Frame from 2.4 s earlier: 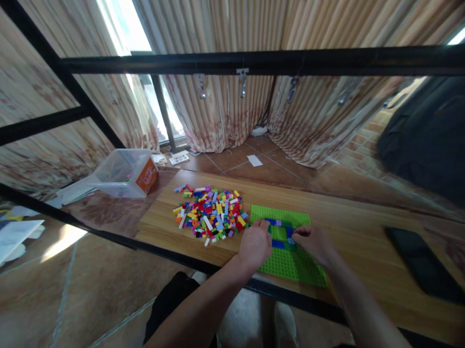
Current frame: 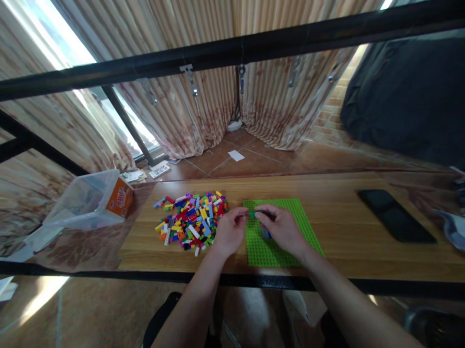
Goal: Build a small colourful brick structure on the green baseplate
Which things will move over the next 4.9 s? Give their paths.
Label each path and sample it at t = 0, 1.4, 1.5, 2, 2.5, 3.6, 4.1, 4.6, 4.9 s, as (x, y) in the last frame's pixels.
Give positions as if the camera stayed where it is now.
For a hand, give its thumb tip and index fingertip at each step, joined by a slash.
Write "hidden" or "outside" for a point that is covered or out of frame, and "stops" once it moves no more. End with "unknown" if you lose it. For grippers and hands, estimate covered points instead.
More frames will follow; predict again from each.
dark green brick: (251, 216) (252, 217) (255, 215) (281, 205) (282, 214) (280, 219) (263, 221) (239, 230) (235, 230)
dark blue brick: hidden hidden hidden (224, 207) (253, 220) (255, 221) (248, 218) (232, 223) (237, 222)
left hand: (244, 218)/(251, 212) (191, 217)/(195, 212) (190, 216)/(195, 212) (224, 211)/(227, 207) (253, 224)/(256, 220) (253, 225)/(259, 219) (246, 224)/(251, 216) (226, 226)/(232, 215) (206, 221)/(211, 207)
right hand: (256, 214)/(252, 212) (255, 222)/(254, 217) (258, 219)/(257, 215) (283, 209)/(280, 204) (285, 216)/(281, 213) (281, 221)/(275, 218) (268, 223)/(263, 220) (239, 235)/(238, 233) (236, 236)/(237, 234)

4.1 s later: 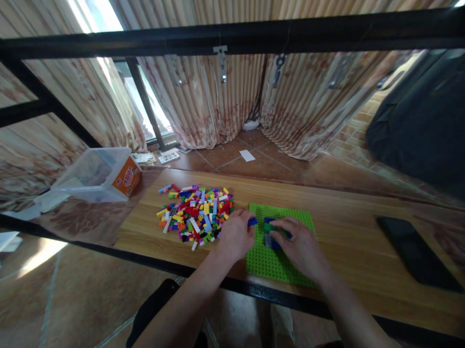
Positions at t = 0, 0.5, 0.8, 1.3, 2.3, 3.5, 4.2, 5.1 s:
dark green brick: (268, 228) (240, 232) (236, 231) (236, 233) hidden hidden hidden hidden
dark blue brick: (253, 221) (235, 223) (241, 223) (241, 223) hidden hidden hidden hidden
long white brick: hidden hidden hidden hidden (251, 221) (302, 216) (288, 227) (280, 230)
left hand: (250, 227)/(256, 220) (229, 225)/(237, 215) (209, 216)/(216, 203) (201, 215)/(210, 201) (249, 216)/(251, 215) (254, 216)/(253, 223) (257, 220)/(257, 228) (255, 221)/(255, 229)
right hand: (273, 231)/(268, 227) (241, 237)/(239, 235) (237, 238)/(238, 236) (242, 234)/(240, 235) (249, 226)/(244, 219) (301, 216)/(295, 211) (289, 223)/(286, 231) (280, 227)/(281, 236)

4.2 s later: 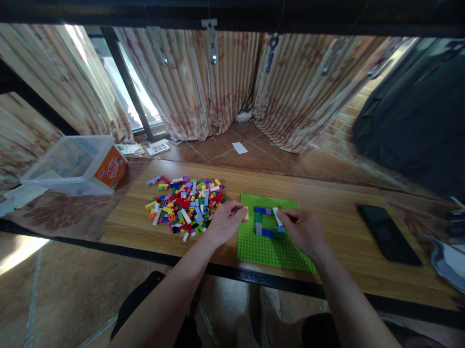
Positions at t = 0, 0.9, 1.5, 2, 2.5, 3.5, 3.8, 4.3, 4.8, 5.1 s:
long white brick: (277, 216) (269, 220) (269, 219) (270, 223) stops
right hand: (278, 212)/(275, 220) (269, 217)/(270, 225) stops

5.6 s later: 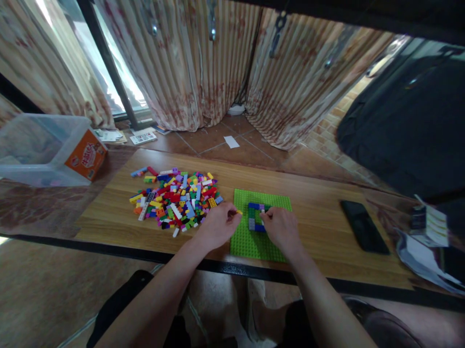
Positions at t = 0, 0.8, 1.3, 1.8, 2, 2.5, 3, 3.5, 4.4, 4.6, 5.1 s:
yellow brick: (239, 213) (248, 207) (260, 210) (258, 210) (256, 209) (281, 205) (270, 217) (269, 217) (270, 212) (268, 214) (268, 217)
left hand: (240, 215)/(239, 220) (246, 211)/(248, 212) (258, 209)/(258, 205) (259, 206)/(259, 204) (257, 204)/(259, 201) (248, 210)/(252, 203) (252, 223)/(263, 206) (253, 225)/(265, 209) (254, 227)/(264, 211) (254, 228)/(264, 213) (254, 227)/(263, 216)
right hand: (263, 213)/(265, 221) (285, 199)/(280, 207) (258, 219)/(255, 206) (256, 218)/(252, 205) (254, 219)/(252, 204) (277, 212)/(275, 201) (267, 224)/(264, 213) (267, 223)/(263, 212) (271, 219)/(268, 211) (270, 220)/(264, 211) (271, 219)/(260, 213)

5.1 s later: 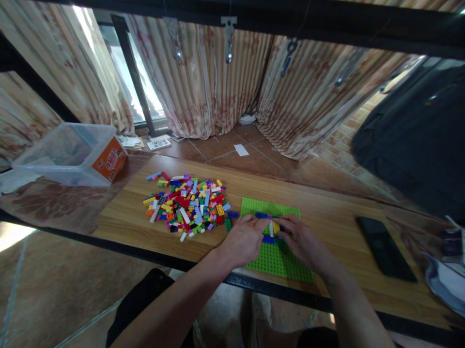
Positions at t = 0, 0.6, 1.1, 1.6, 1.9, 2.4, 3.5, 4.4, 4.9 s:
left hand: (261, 237)/(271, 226) (261, 237)/(271, 226) (261, 236)/(271, 227) (270, 241)/(275, 226) (270, 241)/(275, 226) (269, 241)/(275, 227) (270, 237)/(273, 230) (227, 200)/(230, 192) (201, 186)/(205, 182)
right hand: (280, 231)/(268, 223) (279, 232)/(269, 223) (276, 231)/(270, 223) (283, 220)/(280, 219) (279, 222)/(279, 221) (277, 224)/(279, 221) (276, 226)/(278, 220) (277, 225)/(280, 222) (234, 226)/(233, 224)

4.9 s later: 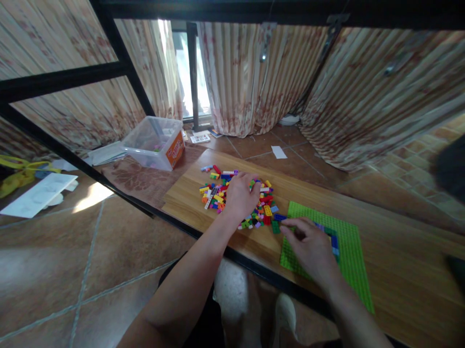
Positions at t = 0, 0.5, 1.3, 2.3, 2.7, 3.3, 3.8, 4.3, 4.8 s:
small purple brick: hidden hidden (288, 212) (338, 221) (332, 229) (326, 231) (326, 230) (326, 244) (327, 245)
left hand: (258, 182)/(260, 179) (258, 184)/(261, 182) (285, 212)/(292, 215) (313, 219)/(314, 221) (312, 221)/(314, 224) (307, 222)/(311, 225) stops
right hand: (286, 228)/(282, 225) (257, 227)/(255, 221) (287, 216)/(284, 213) (339, 224)/(333, 219) (335, 232)/(329, 230) (329, 233)/(324, 231) (329, 233)/(325, 231) (331, 248)/(325, 246) (331, 247)/(325, 248)

